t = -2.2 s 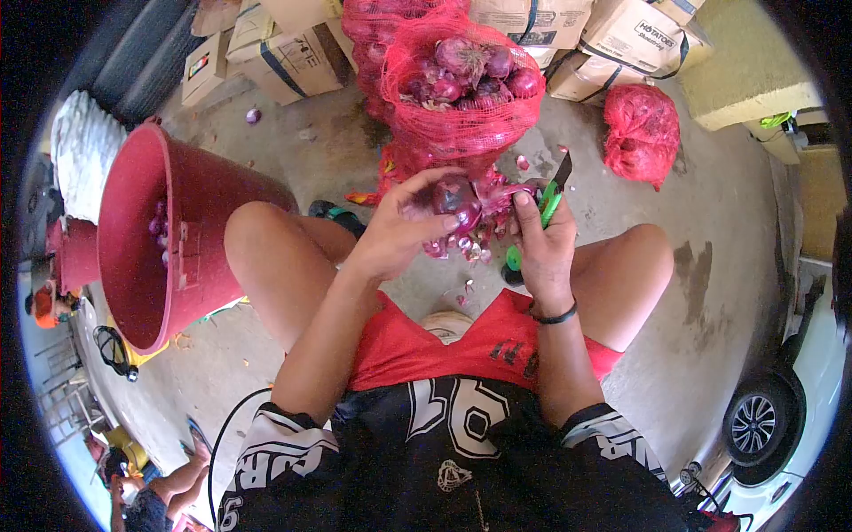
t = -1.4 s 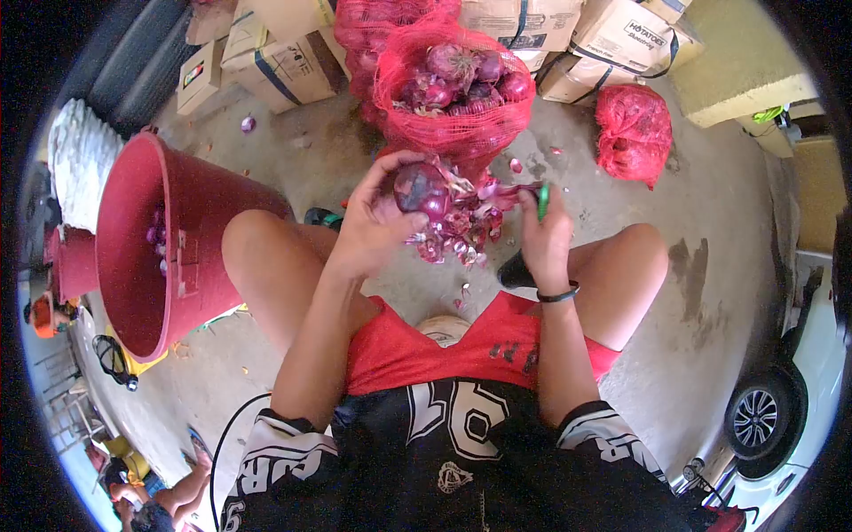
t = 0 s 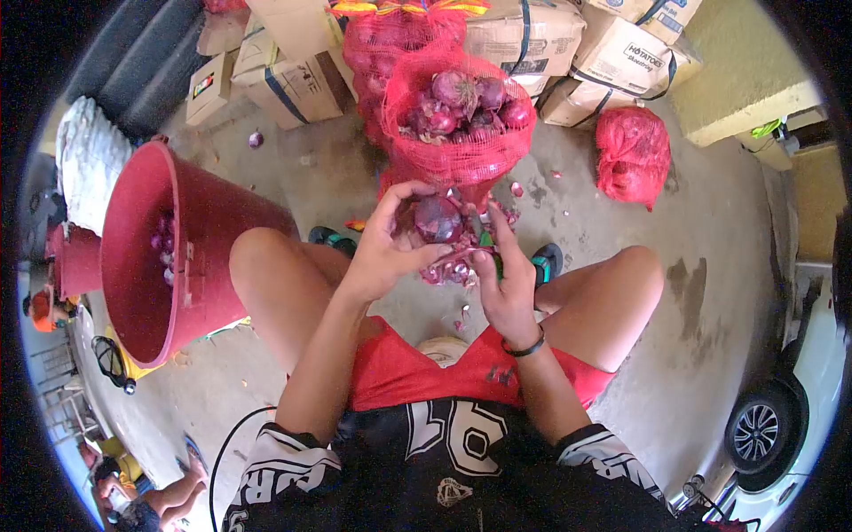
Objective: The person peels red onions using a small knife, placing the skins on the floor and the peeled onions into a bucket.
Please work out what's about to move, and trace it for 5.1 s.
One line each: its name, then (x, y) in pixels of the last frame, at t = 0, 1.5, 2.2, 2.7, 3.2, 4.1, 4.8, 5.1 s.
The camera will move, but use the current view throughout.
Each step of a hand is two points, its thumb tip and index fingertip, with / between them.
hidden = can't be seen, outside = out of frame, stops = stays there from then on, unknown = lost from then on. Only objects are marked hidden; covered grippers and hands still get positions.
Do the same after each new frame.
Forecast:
small green-handled knife: (487, 237) (495, 247) (520, 251) (555, 240) (506, 240) (497, 254) (515, 252) (520, 245)
dark red onion: (435, 218) (452, 243) (439, 229) (422, 210) (283, 162) hidden hidden hidden
red onion with papery skin: (451, 88) (451, 88) (451, 88) (451, 88) (451, 88) (450, 75) (449, 226) (459, 228)
left hand: (447, 253)/(433, 191) (452, 271)/(458, 215) (443, 246)/(448, 201) (414, 206)/(420, 188) (279, 163)/(276, 144) (466, 91)/(450, 57) (445, 226)/(447, 195) (444, 229)/(456, 203)
right hand: (478, 252)/(500, 203) (492, 250)/(489, 217) (535, 234)/(523, 205) (577, 230)/(559, 214) (491, 246)/(501, 221) (484, 260)/(495, 231) (478, 253)/(490, 227) (487, 252)/(497, 220)

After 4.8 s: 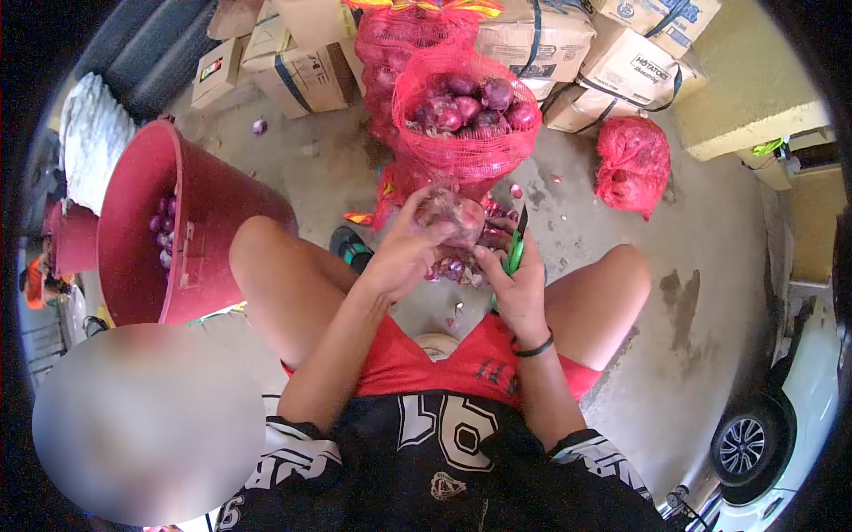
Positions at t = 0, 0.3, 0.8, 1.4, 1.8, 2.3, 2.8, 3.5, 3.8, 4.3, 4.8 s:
small green-handled knife: (515, 249) (520, 243) (509, 251) (531, 242) (550, 229) (495, 242) (472, 239) (473, 242) (475, 241) (487, 252) (494, 264)
red onion with papery skin: (451, 219) (462, 222) (454, 221) (466, 233) (447, 243) (434, 213) (443, 218) (443, 223) (446, 226) (458, 235) (450, 227)
left hand: (448, 219)/(451, 189) (447, 222)/(460, 198) (467, 235)/(443, 198) (463, 241)/(450, 198) (452, 250)/(444, 207) (447, 234)/(426, 188) (458, 245)/(437, 191) (456, 243)/(438, 195) (459, 246)/(443, 205) (456, 242)/(452, 210) (452, 236)/(453, 201)
right hand: (479, 248)/(492, 223) (488, 247)/(499, 217) (484, 249)/(499, 243) (507, 231)/(514, 228) (533, 221)/(540, 214) (497, 246)/(513, 210) (470, 252)/(482, 219) (468, 253)/(476, 222) (471, 253)/(473, 231) (494, 246)/(479, 224) (507, 249)/(481, 238)

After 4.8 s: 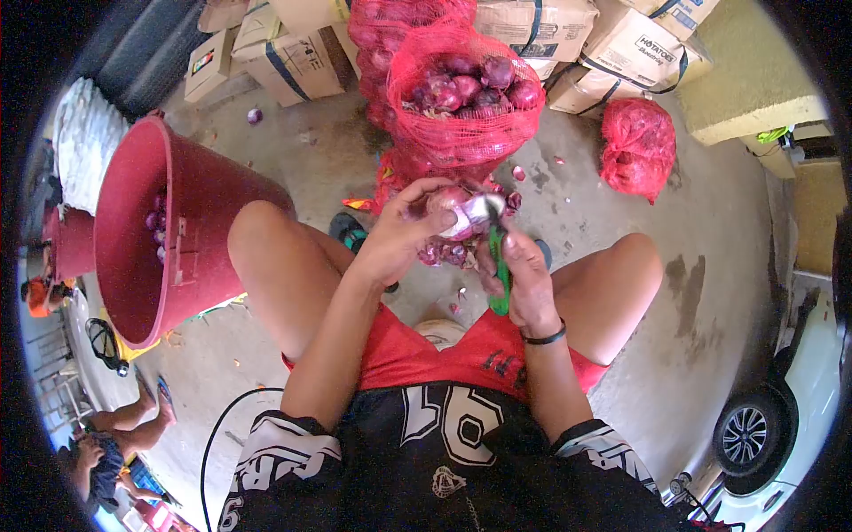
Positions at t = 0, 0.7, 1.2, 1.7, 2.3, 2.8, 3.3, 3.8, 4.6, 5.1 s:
small green-handled knife: (498, 250) (486, 219) (476, 232) (508, 245) (547, 234) (472, 224) (479, 224) (478, 236) (495, 232) (484, 242)
red onion with papery skin: (450, 211) (440, 199) (442, 200) (442, 205) (427, 200) (442, 203) (449, 210) stops
left hand: (452, 221)/(453, 184) (440, 212)/(423, 178) (444, 211)/(423, 179) (430, 213)/(433, 175) (422, 210)/(423, 167) (454, 235)/(433, 174) (462, 243)/(440, 181) (460, 239)/(438, 179) (444, 221)/(432, 174) (448, 220)/(441, 186)
right hand: (512, 234)/(484, 222) (477, 230)/(488, 198) (468, 237)/(477, 196) (512, 225)/(507, 194) (562, 210)/(547, 190) (471, 235)/(474, 205) (473, 239)/(472, 215) (477, 247)/(476, 218) (492, 234)/(485, 218) (478, 252)/(487, 206)

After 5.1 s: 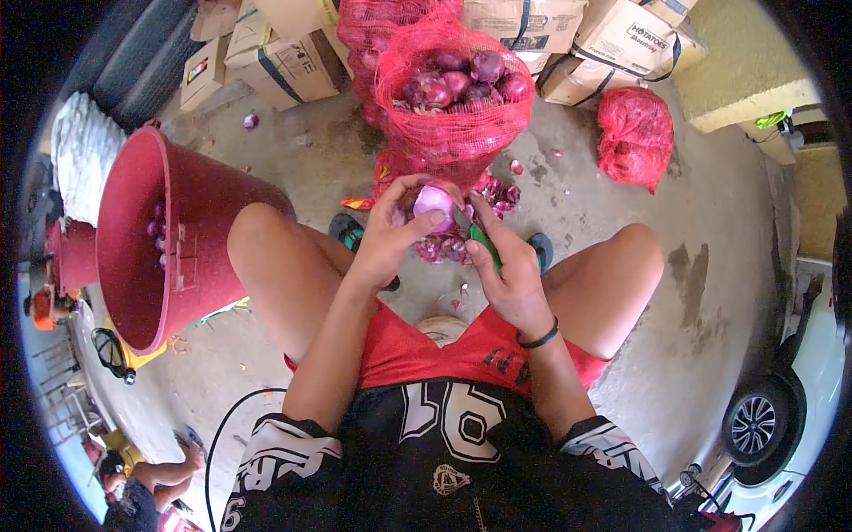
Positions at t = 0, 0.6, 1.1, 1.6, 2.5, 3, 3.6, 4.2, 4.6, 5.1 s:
small green-handled knife: (477, 235) (478, 229) (477, 223) (505, 223) (542, 210) (592, 217) (470, 221) (496, 197) (502, 203) (471, 215)
red onion with papery skin: (435, 206) (436, 208) (439, 212) (442, 218) (464, 240) (439, 207) (436, 188) (444, 208) (438, 191) (437, 201)
left hand: (440, 215)/(432, 182) (440, 214)/(435, 182) (442, 221)/(438, 180) (447, 250)/(446, 187) (470, 269)/(475, 211) (427, 209)/(435, 177) (434, 197)/(422, 164) (443, 221)/(430, 174) (443, 219)/(422, 166) (452, 234)/(435, 172)
right hand: (471, 246)/(479, 200) (474, 240)/(475, 200) (479, 235)/(477, 201) (476, 232)/(484, 197) (532, 188)/(520, 188) (605, 186)/(590, 190) (465, 233)/(475, 185) (497, 209)/(498, 175) (498, 214)/(510, 175) (477, 234)/(475, 193)

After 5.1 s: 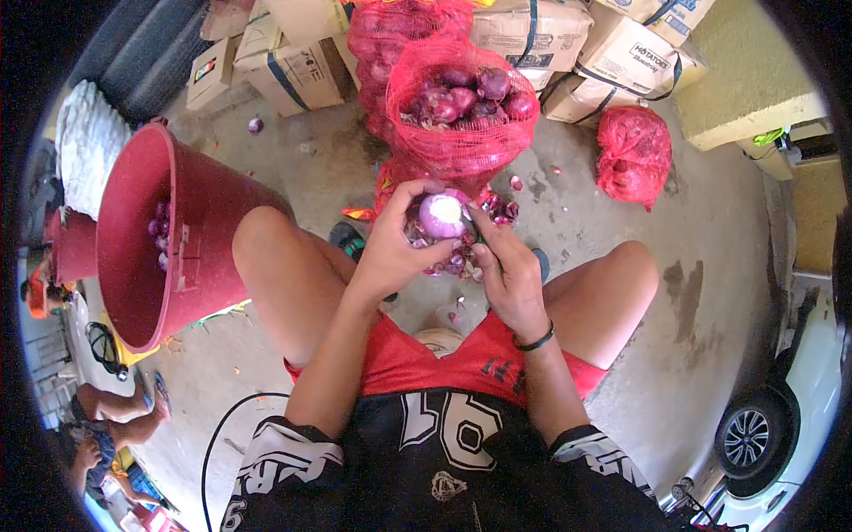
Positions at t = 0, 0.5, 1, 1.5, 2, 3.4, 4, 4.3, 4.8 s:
small green-handled knife: (474, 230) (522, 254) (491, 227) (487, 235) (486, 241) (469, 240) (473, 232) (479, 239) (481, 241)
red onion with papery skin: (442, 215) (437, 206) (339, 159) (320, 148) hidden hidden hidden hidden hidden
glossy red onion: (518, 105) (518, 105) (518, 105) (518, 105) (518, 105) (446, 200) (453, 210) (451, 212) (448, 218)
left hand: (455, 248)/(441, 187) (442, 230)/(425, 179) (310, 163)/(345, 148) (284, 149)/(316, 130) (450, 88)/(449, 85) (446, 230)/(429, 169) (461, 246)/(439, 180) (454, 246)/(433, 181) (438, 224)/(435, 184)
right hand: (479, 249)/(479, 209) (525, 230)/(524, 196) (491, 237)/(493, 207) (483, 244)/(485, 220) (479, 249)/(481, 223) (468, 255)/(479, 211) (474, 247)/(487, 201) (472, 250)/(484, 201) (476, 254)/(481, 213)

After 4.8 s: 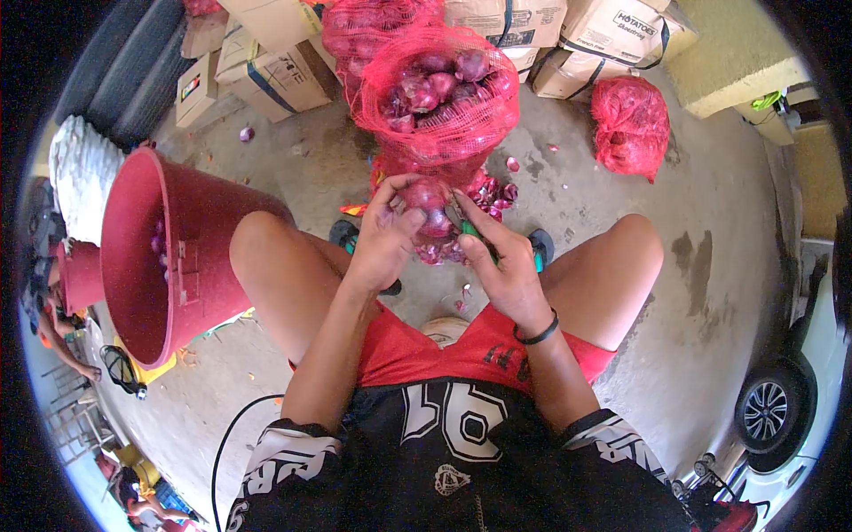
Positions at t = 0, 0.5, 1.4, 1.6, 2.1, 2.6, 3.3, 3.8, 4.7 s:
small green-handled knife: (467, 227) (459, 224) (461, 230) (465, 226) (512, 233) (482, 208) (451, 216) (458, 229) (463, 227)
glossy red onion: (429, 207) (430, 202) (423, 215) (427, 215) (418, 213) (415, 189) (417, 201) stops
left hand: (420, 215)/(416, 174) (446, 239)/(417, 170) (421, 222)/(419, 185) (434, 233)/(426, 184) (418, 226)/(419, 179) (411, 198)/(405, 170) (437, 216)/(413, 184) (429, 215)/(411, 174) (430, 216)/(411, 171)
right hand: (462, 241)/(465, 198) (458, 240)/(469, 189) (460, 243)/(458, 206) (468, 236)/(462, 206) (517, 203)/(502, 177) (473, 224)/(482, 192) (456, 232)/(457, 186) (453, 241)/(467, 184) (460, 238)/(471, 181)

